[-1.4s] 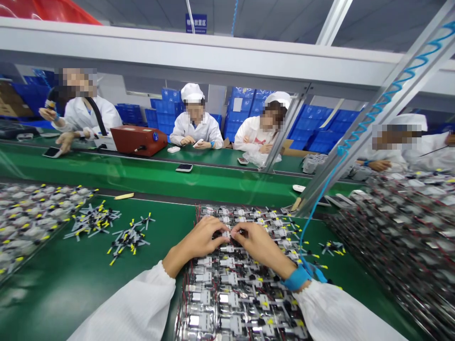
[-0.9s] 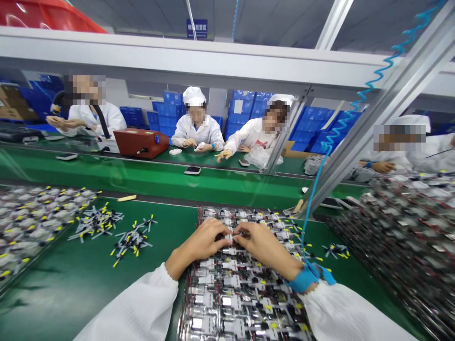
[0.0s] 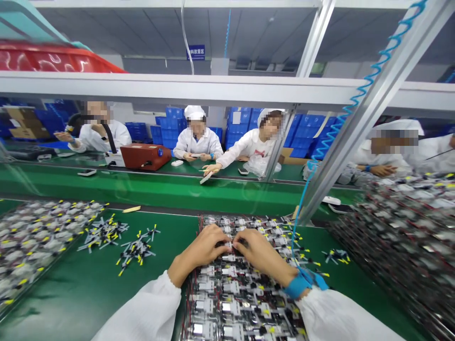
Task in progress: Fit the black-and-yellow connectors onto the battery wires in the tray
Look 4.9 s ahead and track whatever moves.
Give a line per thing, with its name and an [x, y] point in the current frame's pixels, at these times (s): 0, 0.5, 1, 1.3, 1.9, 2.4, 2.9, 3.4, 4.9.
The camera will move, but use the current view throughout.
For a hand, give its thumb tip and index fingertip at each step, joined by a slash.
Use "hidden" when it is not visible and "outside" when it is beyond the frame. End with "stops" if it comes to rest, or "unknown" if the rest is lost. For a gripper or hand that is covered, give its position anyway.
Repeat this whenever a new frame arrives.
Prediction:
black-and-yellow connector: hidden [152, 234] [162, 230] [200, 231] [238, 221] [252, 227] [244, 229] [243, 230] [241, 233]
left hand: [234, 252]/[233, 246] [148, 241]/[156, 236] [166, 225]/[167, 227] [207, 224]/[204, 225] [229, 223]/[235, 226] [220, 235]/[233, 240] [222, 239]/[231, 238] [227, 238]/[232, 231] [230, 239]/[231, 234]
right hand: [237, 244]/[234, 245] [277, 244]/[274, 243] [270, 242]/[267, 239] [237, 242]/[227, 229] [248, 226]/[244, 228] [245, 229]/[242, 231] [240, 234]/[239, 234] [236, 233]/[232, 235] [233, 234]/[231, 237]

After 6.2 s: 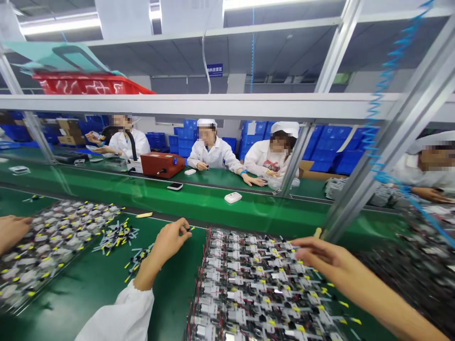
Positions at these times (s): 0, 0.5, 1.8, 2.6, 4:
black-and-yellow connector: [188, 230] [261, 245] [247, 237] stops
left hand: [190, 235]/[190, 231] [242, 248]/[247, 241] [236, 244]/[238, 238] [236, 246]/[239, 240] [238, 246]/[240, 242]

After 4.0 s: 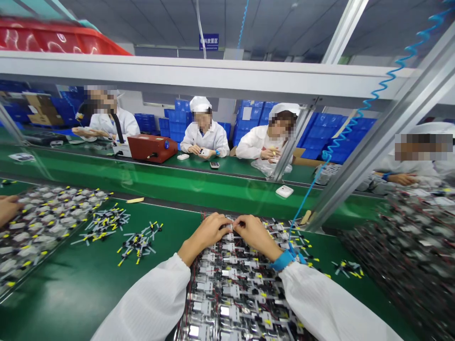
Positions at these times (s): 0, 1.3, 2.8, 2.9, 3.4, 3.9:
black-and-yellow connector: hidden [223, 220] [240, 212] stops
left hand: [232, 230]/[234, 226] [225, 224]/[224, 210] [229, 220]/[231, 218] stops
right hand: [237, 226]/[232, 228] [227, 225]/[218, 222] [232, 210]/[235, 213] [230, 212]/[234, 214] [229, 214]/[232, 217] [229, 215]/[232, 217]

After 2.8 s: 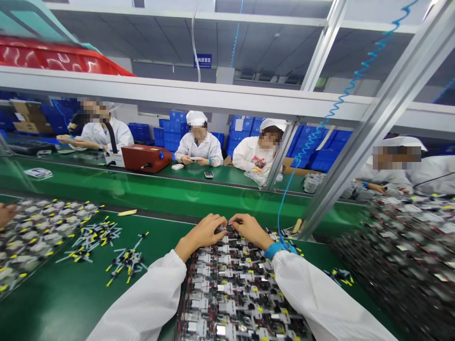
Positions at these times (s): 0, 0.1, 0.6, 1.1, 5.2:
left hand: [224, 231]/[227, 229] [225, 230]/[227, 226] [227, 231]/[226, 228] [227, 232]/[226, 229] outside

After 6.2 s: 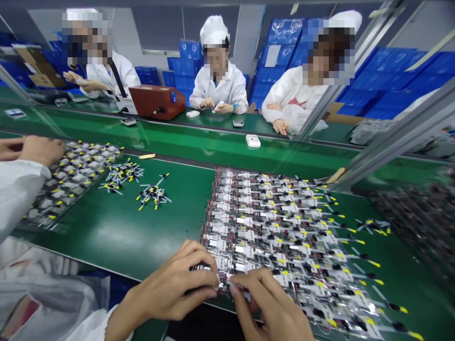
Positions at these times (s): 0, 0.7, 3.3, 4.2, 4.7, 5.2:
black-and-yellow connector: hidden hidden [254, 271] [234, 264] [231, 267] [230, 267]
left hand: [214, 292]/[216, 290] [215, 297]/[221, 277] [204, 257]/[222, 269] [219, 275]/[224, 254] [219, 276]/[222, 258] [220, 276]/[221, 258]
right hand: [238, 284]/[230, 285] [227, 282]/[223, 290] [256, 271]/[242, 263] [234, 263]/[221, 261] [230, 262]/[222, 269] [227, 261]/[222, 271]

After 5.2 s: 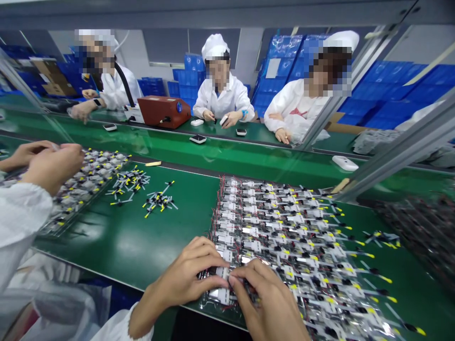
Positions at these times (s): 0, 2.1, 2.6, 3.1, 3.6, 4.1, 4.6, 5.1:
black-and-yellow connector: hidden [176, 201] [235, 290] [254, 275] [267, 265] [249, 260] [240, 255] [240, 255]
left hand: [229, 288]/[230, 269] [182, 198]/[183, 197] [225, 289]/[217, 284] [225, 255]/[231, 248] [213, 252]/[232, 261] [224, 261]/[227, 258] [231, 266]/[234, 250] [233, 266]/[231, 252]

